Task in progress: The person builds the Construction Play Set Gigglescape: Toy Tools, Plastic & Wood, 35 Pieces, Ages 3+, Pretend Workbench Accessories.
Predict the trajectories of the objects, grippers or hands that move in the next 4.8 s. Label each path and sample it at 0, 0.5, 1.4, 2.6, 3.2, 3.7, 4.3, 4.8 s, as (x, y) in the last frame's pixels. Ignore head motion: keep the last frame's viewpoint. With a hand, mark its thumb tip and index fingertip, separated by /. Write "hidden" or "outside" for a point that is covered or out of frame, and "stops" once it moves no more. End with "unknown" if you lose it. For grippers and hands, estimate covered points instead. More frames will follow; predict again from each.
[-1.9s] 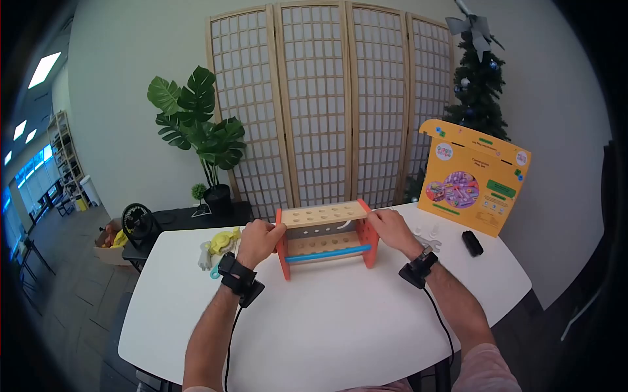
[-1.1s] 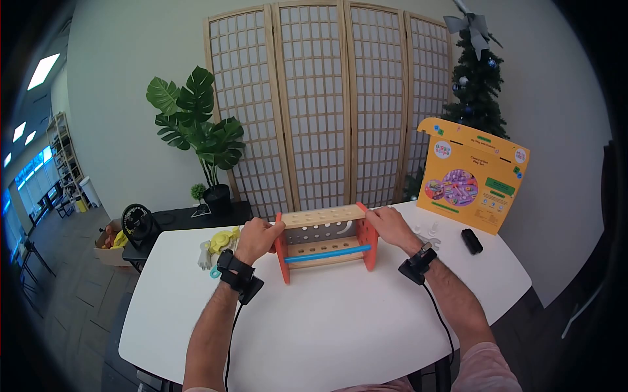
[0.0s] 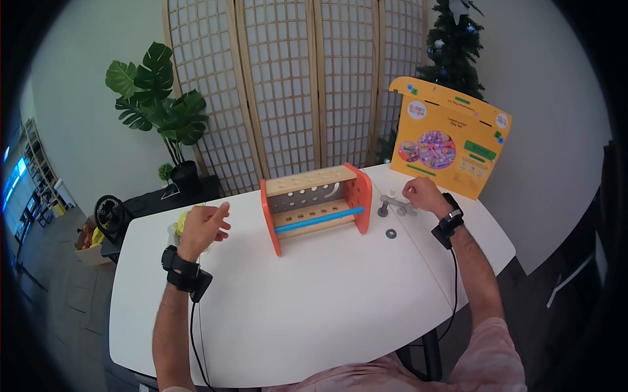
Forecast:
gray toy wrench: (397, 204) (397, 204) (385, 194) (298, 268) (314, 262) (309, 247) (304, 240) (290, 231)
white toy nut: hidden (203, 249) hidden (282, 247) (302, 243) (300, 231) (295, 221) (283, 214)
white toy bolt: hidden (207, 238) (207, 238) (207, 238) (207, 238) (227, 230) (263, 217) (264, 214)
left hand: (227, 201)/(227, 217) (188, 217)/(189, 220) (219, 258)/(213, 251) (253, 238)/(263, 244) (209, 242)/(200, 239) (233, 230)/(225, 227) (266, 223)/(265, 210) (268, 219)/(267, 207)
right hand: (405, 192)/(405, 191) (398, 204)/(402, 199) (391, 202)/(386, 190) (305, 273)/(293, 273) (321, 268)/(313, 266) (313, 251)/(308, 245) (309, 246)/(306, 238) (293, 234)/(289, 228)

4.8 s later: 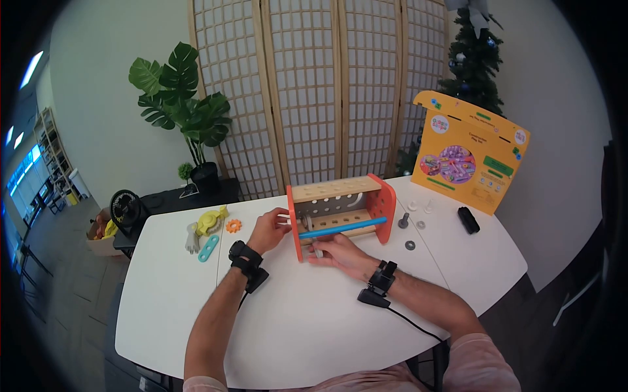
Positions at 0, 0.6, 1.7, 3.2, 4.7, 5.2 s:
gray toy wrench: (312, 238) (308, 239) (306, 238) (306, 238) (306, 237) (313, 264)
left hand: (290, 225)/(289, 214) (287, 222)/(287, 220) (288, 224)/(284, 219) (285, 217)/(282, 205) (288, 222)/(288, 218) (301, 224)/(296, 198)
right hand: (315, 241)/(311, 235) (308, 238)/(303, 233) (308, 237)/(303, 235) (308, 237)/(303, 236) (307, 237)/(303, 236) (318, 266)/(315, 265)

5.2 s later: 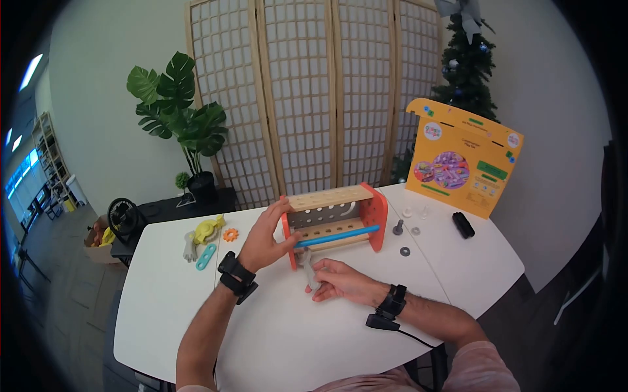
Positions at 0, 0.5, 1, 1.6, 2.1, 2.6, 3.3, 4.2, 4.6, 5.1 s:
gray toy wrench: (309, 271) (315, 286) (312, 270) (305, 278) (306, 284) (316, 286) (308, 284) (309, 270) (317, 257) (329, 240)
dark gray toy nut: (404, 252) (404, 252) (404, 252) (395, 252) (386, 253) (331, 267) (323, 260) (313, 246) (314, 237) (326, 221)
dark gray toy bolt: (397, 228) (397, 228) (397, 228) (397, 228) (397, 228) (397, 228) hidden (389, 222) (370, 197) (322, 185)
left hand: (297, 232)/(291, 207) (270, 241)/(268, 217) (313, 276)/(308, 266) (301, 288)/(292, 286) (304, 287)/(308, 297) (313, 288)/(322, 300) (302, 288)/(316, 294) (307, 269)/(325, 272) (317, 264)/(323, 257) (331, 242)/(329, 233)
right hand: (314, 273)/(311, 273) (328, 296)/(319, 297) (324, 286)/(312, 283) (407, 255)/(403, 252) (384, 258)/(383, 251) (340, 278)/(335, 267) (390, 218)/(389, 200) (383, 227)/(389, 218) (372, 203)/(371, 194) (327, 183)/(321, 176)

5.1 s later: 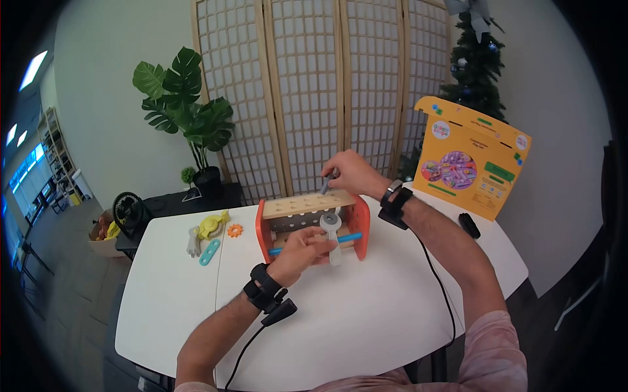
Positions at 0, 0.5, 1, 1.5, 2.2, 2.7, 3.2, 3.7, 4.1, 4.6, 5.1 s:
gray toy wrench: (333, 238) (328, 235) (328, 229) stops
dark gray toy bolt: (327, 182) (319, 194) (320, 194) (320, 192) stops
left hand: (335, 241)/(333, 231) (330, 232)/(332, 232) (326, 224)/(329, 226) (326, 220)/(328, 218) (326, 221)/(328, 214) (324, 218)/(327, 214) stops
right hand: (332, 180)/(326, 174) (326, 191)/(315, 192) (327, 192)/(316, 192) (327, 191)/(316, 190) (322, 194)/(316, 190) (321, 194)/(318, 191) (315, 190)/(326, 188) (317, 190)/(331, 189) (317, 187)/(328, 185) (315, 190)/(326, 191) (310, 187)/(328, 187)

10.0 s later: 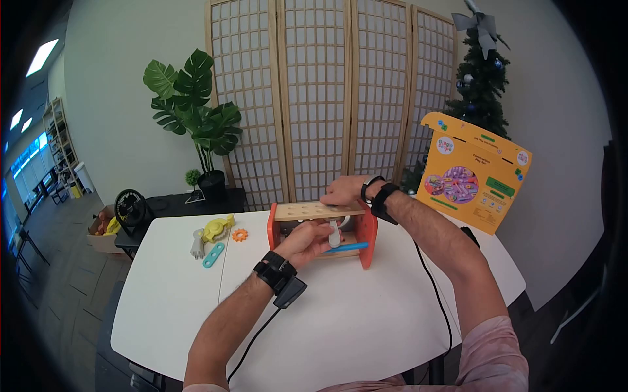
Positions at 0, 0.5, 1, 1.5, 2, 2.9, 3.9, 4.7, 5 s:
gray toy wrench: (334, 234) (334, 235) (330, 239) (334, 280) (431, 241) hidden (443, 255) stops
dark gray toy bolt: hidden hidden (333, 203) (333, 203) (333, 203) (332, 198) (341, 251) stops
white toy bolt: hidden hidden hidden (434, 229) (434, 229) (434, 229) (434, 229) (432, 223) (435, 214)
left hand: (331, 224)/(337, 218) (331, 224)/(337, 218) (329, 232)/(337, 231) (330, 277)/(342, 254) (287, 248)/(291, 240) (270, 217)/(280, 223) (279, 279)/(277, 245) (213, 247)/(211, 230) (203, 244)/(203, 232)
right hand: (322, 199)/(336, 201) (325, 201)/(332, 201) (327, 197)/(345, 197) (348, 293)/(331, 277) (434, 249)/(441, 243) (376, 203)/(359, 226) (371, 259)/(365, 233) (429, 225)/(432, 223) (431, 216)/(432, 213)

